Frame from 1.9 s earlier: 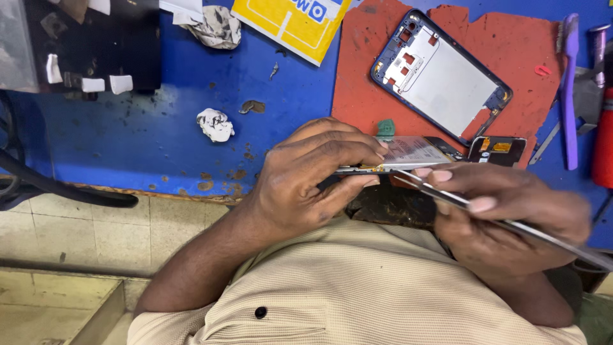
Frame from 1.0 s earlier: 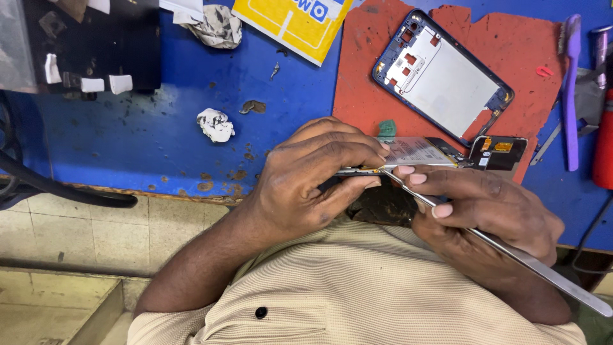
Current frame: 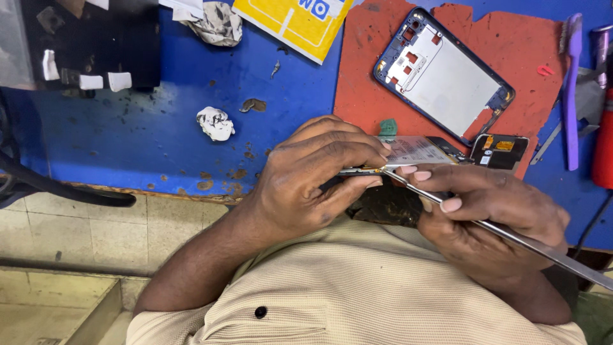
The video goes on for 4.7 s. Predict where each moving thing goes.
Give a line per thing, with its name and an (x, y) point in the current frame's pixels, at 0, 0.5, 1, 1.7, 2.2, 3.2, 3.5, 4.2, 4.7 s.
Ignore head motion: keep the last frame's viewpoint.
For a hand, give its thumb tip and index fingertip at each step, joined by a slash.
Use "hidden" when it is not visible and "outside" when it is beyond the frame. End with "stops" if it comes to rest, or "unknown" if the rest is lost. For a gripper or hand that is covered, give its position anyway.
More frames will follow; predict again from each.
metal tweezers: (503, 232) (503, 233) (504, 222) (500, 236) (505, 216) (507, 212) (508, 210) (510, 210) (514, 221)
right hand: (420, 197)/(450, 196) (417, 202)/(446, 195) (425, 200)/(452, 197) (417, 205)/(447, 200) (428, 193)/(454, 191) (427, 186)/(452, 182) (431, 189)/(460, 180) (429, 186)/(454, 183) (435, 181)/(472, 184)

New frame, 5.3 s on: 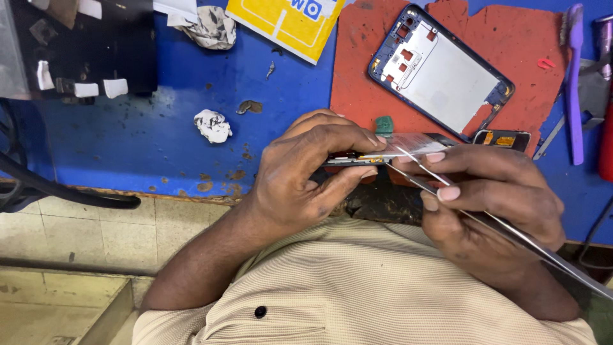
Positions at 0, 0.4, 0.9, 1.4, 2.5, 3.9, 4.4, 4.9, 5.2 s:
metal tweezers: (503, 228) (485, 236) (481, 237) (483, 237) (487, 234) (489, 235) (491, 234) (510, 226) (521, 215)
left hand: (375, 171)/(369, 143) (375, 171)/(369, 143) (375, 171)/(368, 140) (375, 171)/(368, 141) (374, 171)/(367, 141) (378, 174)/(368, 156) (372, 170)/(371, 162) (373, 168)/(371, 162) (374, 172)/(371, 145)
right hand: (420, 188)/(444, 190) (409, 200)/(438, 199) (406, 200)/(432, 200) (409, 196)/(433, 198) (412, 196)/(435, 198) (417, 192)/(440, 198) (418, 187)/(444, 195) (425, 182)/(457, 181) (441, 171)/(472, 180)

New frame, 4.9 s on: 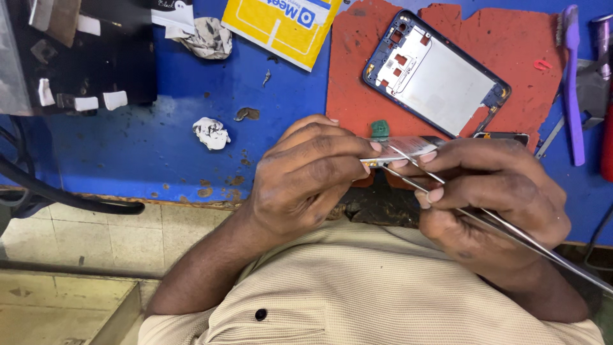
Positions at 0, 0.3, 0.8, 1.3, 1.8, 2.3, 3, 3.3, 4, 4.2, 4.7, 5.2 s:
metal tweezers: (503, 228) (514, 217) (489, 241) (476, 236) (471, 237) (466, 238) (452, 239) (454, 239) (472, 234) (483, 226) (481, 227) (499, 217)
small gold flex cable piece: (370, 165) (368, 165) (369, 162) (368, 160) (368, 159) (369, 159) (368, 159) (368, 160) (369, 158) (371, 156) stops
left hand: (367, 172)/(364, 166) (368, 176)/(363, 149) (363, 174)/(366, 149) (361, 172)/(367, 147) (363, 170)/(366, 148) (363, 171)/(367, 148) (363, 172)/(366, 149) (364, 172)/(366, 150) (368, 170)/(367, 149) (360, 161)/(364, 147) (362, 154)/(361, 149) (359, 149)/(358, 147)
right hand: (419, 185)/(449, 184) (435, 174)/(465, 183) (409, 205)/(444, 199) (394, 201)/(428, 194) (393, 208)/(420, 190) (393, 210)/(414, 193) (388, 209)/(412, 203) (390, 208)/(415, 203) (393, 198)/(425, 192) (405, 187)/(438, 188) (406, 176)/(434, 181) (422, 176)/(447, 185)

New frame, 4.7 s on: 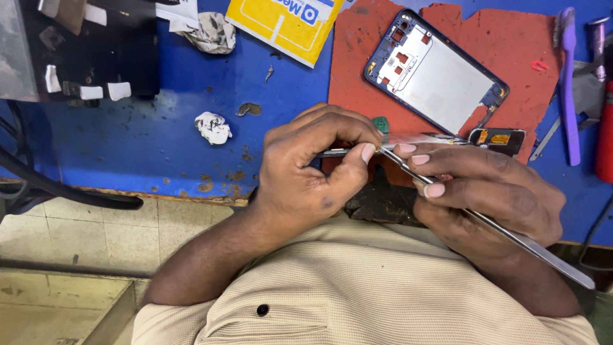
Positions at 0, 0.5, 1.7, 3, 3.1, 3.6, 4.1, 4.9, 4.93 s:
metal tweezers: (486, 220) (504, 211) (500, 207) (498, 214) (498, 214) (500, 213) (503, 210) (514, 201) (514, 201)
right hand: (411, 171)/(440, 175) (426, 172)/(451, 179) (423, 174)/(449, 181) (414, 175)/(443, 179) (413, 176)/(440, 180) (414, 178)/(436, 181) (425, 176)/(447, 184) (440, 169)/(466, 167) (439, 169)/(465, 168)

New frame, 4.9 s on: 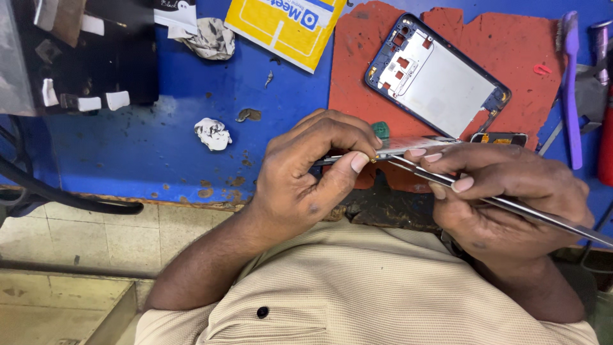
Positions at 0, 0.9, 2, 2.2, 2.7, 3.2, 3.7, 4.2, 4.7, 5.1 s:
metal tweezers: (512, 206) (511, 207) (499, 211) (498, 212) (497, 215) (502, 216) (519, 227) (533, 200) (522, 149) (513, 149)
opened phone body with battery: (389, 148) (390, 147) (392, 147) (392, 147) (390, 149) (389, 150) (391, 155) (389, 173) (390, 177) (386, 181)
small gold flex cable piece: (373, 160) (373, 159) (373, 157) (372, 157) (370, 160) (368, 162) (369, 175) hidden hidden hidden
left hand: (358, 157)/(365, 153) (357, 156)/(361, 156) (357, 152)/(361, 155) (357, 153)/(364, 152) (357, 154)/(364, 153) (354, 156)/(358, 156) (357, 173)/(361, 167) (365, 208)/(366, 195) (368, 214)/(368, 199) (368, 220)/(361, 207)
right hand: (438, 173)/(463, 172) (433, 174)/(463, 174) (417, 182)/(441, 181) (417, 178)/(440, 180) (419, 180)/(439, 184) (427, 186)/(452, 187) (451, 206)/(482, 199) (484, 185)/(514, 181) (471, 154)/(478, 141) (461, 157)/(473, 144)

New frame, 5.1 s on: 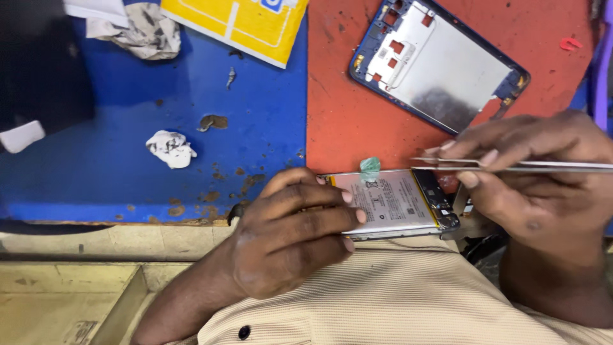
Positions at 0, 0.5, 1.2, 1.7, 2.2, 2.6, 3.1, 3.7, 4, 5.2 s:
metal tweezers: (541, 167) (515, 176) (504, 260) (495, 262) (501, 263) (559, 318) (528, 271) (500, 255) stops
opened phone body with battery: (374, 204) (372, 210) (376, 216) (375, 207) (379, 203) (375, 216) (368, 217) (356, 220) stops
small gold flex cable piece: hidden hidden (346, 220) (321, 219) (291, 172) (325, 187) (322, 187) (325, 192) (323, 190) (324, 195)
left hand: (353, 251)/(343, 241) (349, 255)/(348, 252) (325, 213)/(339, 205) (307, 209)/(325, 201) (269, 172)/(297, 174) (301, 190)/(324, 182) (301, 185)/(327, 184) (301, 190)/(333, 189) (304, 189)/(332, 187) (301, 194)/(329, 191)
right hand: (471, 171)/(487, 156) (466, 177)/(475, 165) (431, 230)/(458, 193) (411, 224)/(429, 203) (415, 221)/(434, 203) (451, 243)/(476, 214) (422, 246)/(457, 222) (406, 222)/(431, 224) (401, 214)/(426, 224) (411, 230)/(430, 234)

